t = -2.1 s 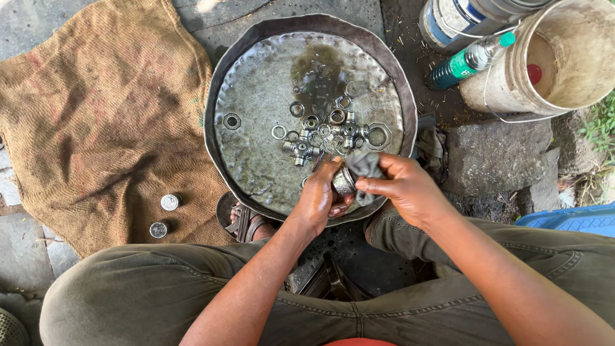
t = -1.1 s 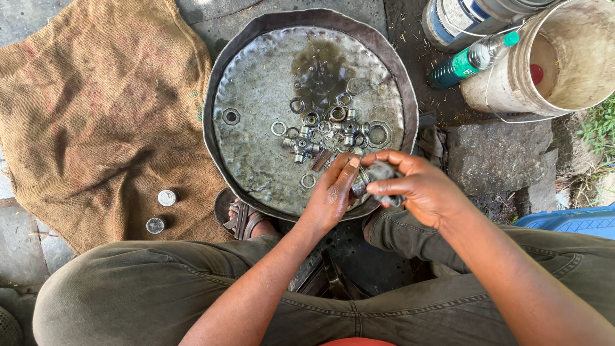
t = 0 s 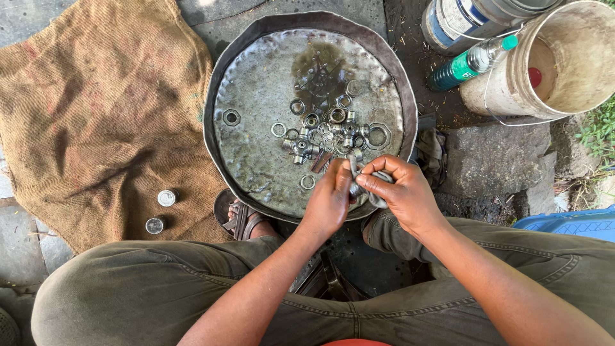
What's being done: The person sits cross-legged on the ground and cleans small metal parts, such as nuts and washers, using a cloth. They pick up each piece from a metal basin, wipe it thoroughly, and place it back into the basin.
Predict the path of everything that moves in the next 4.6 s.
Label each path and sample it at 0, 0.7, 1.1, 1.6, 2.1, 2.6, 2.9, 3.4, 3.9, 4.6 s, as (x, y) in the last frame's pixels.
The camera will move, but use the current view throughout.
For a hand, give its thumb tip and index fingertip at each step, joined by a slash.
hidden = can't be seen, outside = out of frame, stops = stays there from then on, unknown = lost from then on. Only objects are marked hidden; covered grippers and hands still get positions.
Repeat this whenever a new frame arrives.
grey cloth rag: (371, 183) (342, 177) (371, 186) (360, 182) (360, 176) (360, 181) (361, 186) (370, 186) (358, 182) (356, 192)
cylindrical metal bearing cup: (355, 188) (350, 189) (347, 189) (348, 190) (354, 188) (357, 192) (350, 191) (361, 192) (352, 189) (346, 176)
left hand: (346, 167)/(349, 167) (327, 159)/(347, 178) (340, 161)/(347, 162) (333, 166)/(354, 176) (343, 170)/(349, 185) (352, 171)/(356, 191) (339, 166)/(352, 186) (357, 173)/(355, 178) (346, 176)/(356, 174) (333, 162)/(351, 170)
right hand: (361, 179)/(362, 175) (353, 190)/(354, 181) (358, 186)/(361, 181) (356, 185)/(361, 183) (360, 179)/(366, 176) (362, 177)/(367, 175) (358, 185)/(360, 179) (365, 181)/(365, 174) (359, 181)/(359, 174) (356, 191)/(360, 183)

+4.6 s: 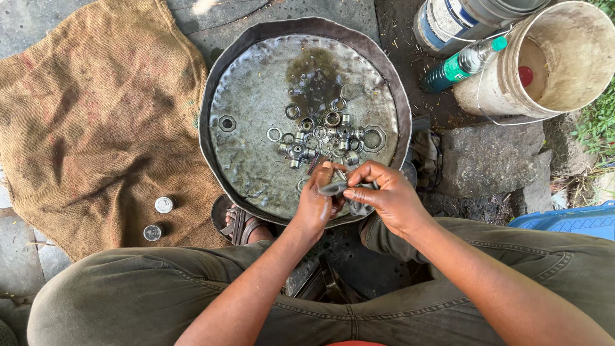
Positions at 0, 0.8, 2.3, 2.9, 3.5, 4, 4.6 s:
grey cloth rag: (350, 194) (348, 191) (363, 195) (351, 195) (352, 181) (353, 179) (344, 185)
cylindrical metal bearing cup: (340, 179) (343, 179) (350, 187) (345, 174) hidden hidden hidden
left hand: (327, 166)/(345, 173) (330, 164)/(347, 173) (343, 170)/(350, 175) (328, 172)/(343, 170) (341, 174)/(336, 162) (340, 171)/(351, 178) (327, 171)/(348, 179)
right hand: (349, 193)/(353, 186) (349, 192)/(355, 187) (358, 182)/(363, 177) (351, 194)/(354, 185) (354, 181)/(356, 175) (356, 183)/(357, 178) (350, 190)/(355, 187)

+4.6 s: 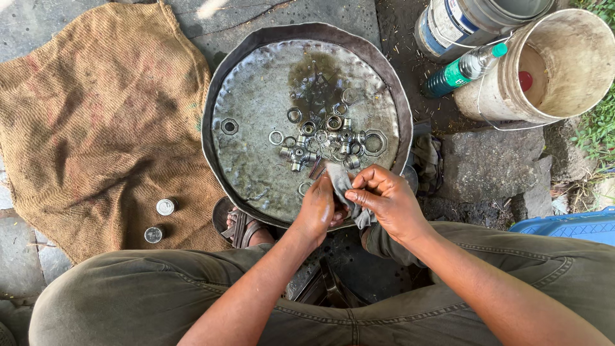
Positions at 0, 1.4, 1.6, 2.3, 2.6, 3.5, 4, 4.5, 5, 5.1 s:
grey cloth rag: (346, 188) (361, 189) (381, 180) (344, 183) (351, 171) (345, 162) (335, 166) (335, 169) (341, 164) (346, 164)
left hand: (330, 175)/(350, 183) (347, 177)/(360, 191) (344, 171)/(353, 179) (343, 192)/(355, 189) (339, 172)/(344, 186) (343, 177)/(340, 191) (340, 177)/(344, 189) (341, 176)/(346, 188) (346, 179)/(346, 194) (346, 179)/(344, 195)
right hand: (352, 194)/(357, 191) (364, 176)/(360, 174) (381, 160)/(381, 158) (342, 200)/(341, 178) (348, 186)/(344, 157) (352, 181)/(348, 169) (351, 190)/(349, 180) (353, 192)/(352, 180) (357, 180)/(356, 176) (356, 179)/(355, 176)

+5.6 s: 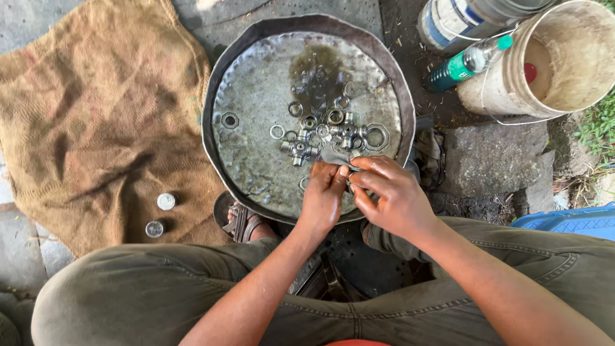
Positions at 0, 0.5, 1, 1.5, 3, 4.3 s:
grey cloth rag: (337, 159) (353, 164) (348, 153) (347, 157) (355, 151) (365, 166)
cylindrical metal bearing cup: (349, 183) (356, 179) (349, 175) (353, 179) (357, 169) (348, 171)
left hand: (348, 169)/(346, 180) (353, 172)/(350, 183) (344, 167)/(342, 183) (346, 169)/(346, 180) (353, 168)/(354, 168) (336, 160)/(345, 174)
right hand: (358, 183)/(358, 175) (363, 180)/(362, 169) (358, 174)/(355, 165) (358, 175)/(357, 168) (355, 187)/(360, 157) (358, 174)/(354, 167)

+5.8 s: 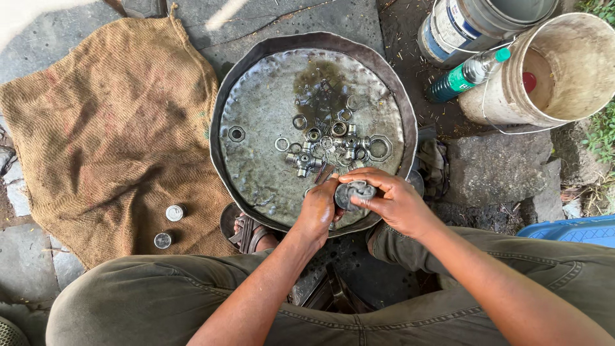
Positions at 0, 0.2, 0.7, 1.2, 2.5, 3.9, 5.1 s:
grey cloth rag: (359, 192) (363, 185) (355, 194) (358, 191) (359, 197) (364, 188) (371, 185)
cylindrical metal bearing cup: (343, 196) (351, 201) (346, 204) (348, 204) (345, 203) (350, 200) (360, 203)
left hand: (335, 176)/(347, 195) (338, 180)/(351, 197) (339, 189)/(354, 197) (344, 189)/(358, 199) (339, 186)/(351, 195) (346, 180)/(358, 188) (357, 192)/(359, 200)
right hand: (353, 201)/(343, 183) (352, 197)/(347, 183) (347, 206)/(346, 184) (355, 192)/(349, 180) (350, 202)/(343, 183) (355, 191)/(349, 179) (364, 186)/(359, 183)

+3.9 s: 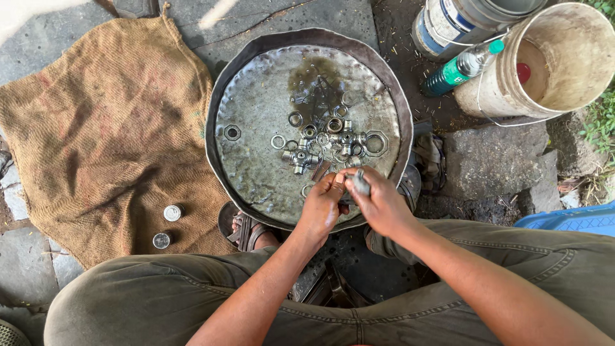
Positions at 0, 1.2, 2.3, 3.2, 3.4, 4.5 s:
grey cloth rag: (359, 183) (366, 180) (370, 170) (369, 168) (361, 178) (362, 180)
cylindrical metal bearing cup: (346, 195) (356, 198) (355, 183) (361, 188) (350, 189) (346, 187)
left hand: (341, 175)/(354, 183) (353, 187)/(355, 195) (362, 190)/(354, 182) (358, 206)/(359, 194) (352, 195)/(355, 181) (357, 197)/(346, 185)
right hand: (350, 185)/(345, 174) (360, 181)/(355, 178) (362, 171)/(356, 177) (363, 169)/(360, 169) (357, 177)/(351, 166) (355, 182)/(351, 167)

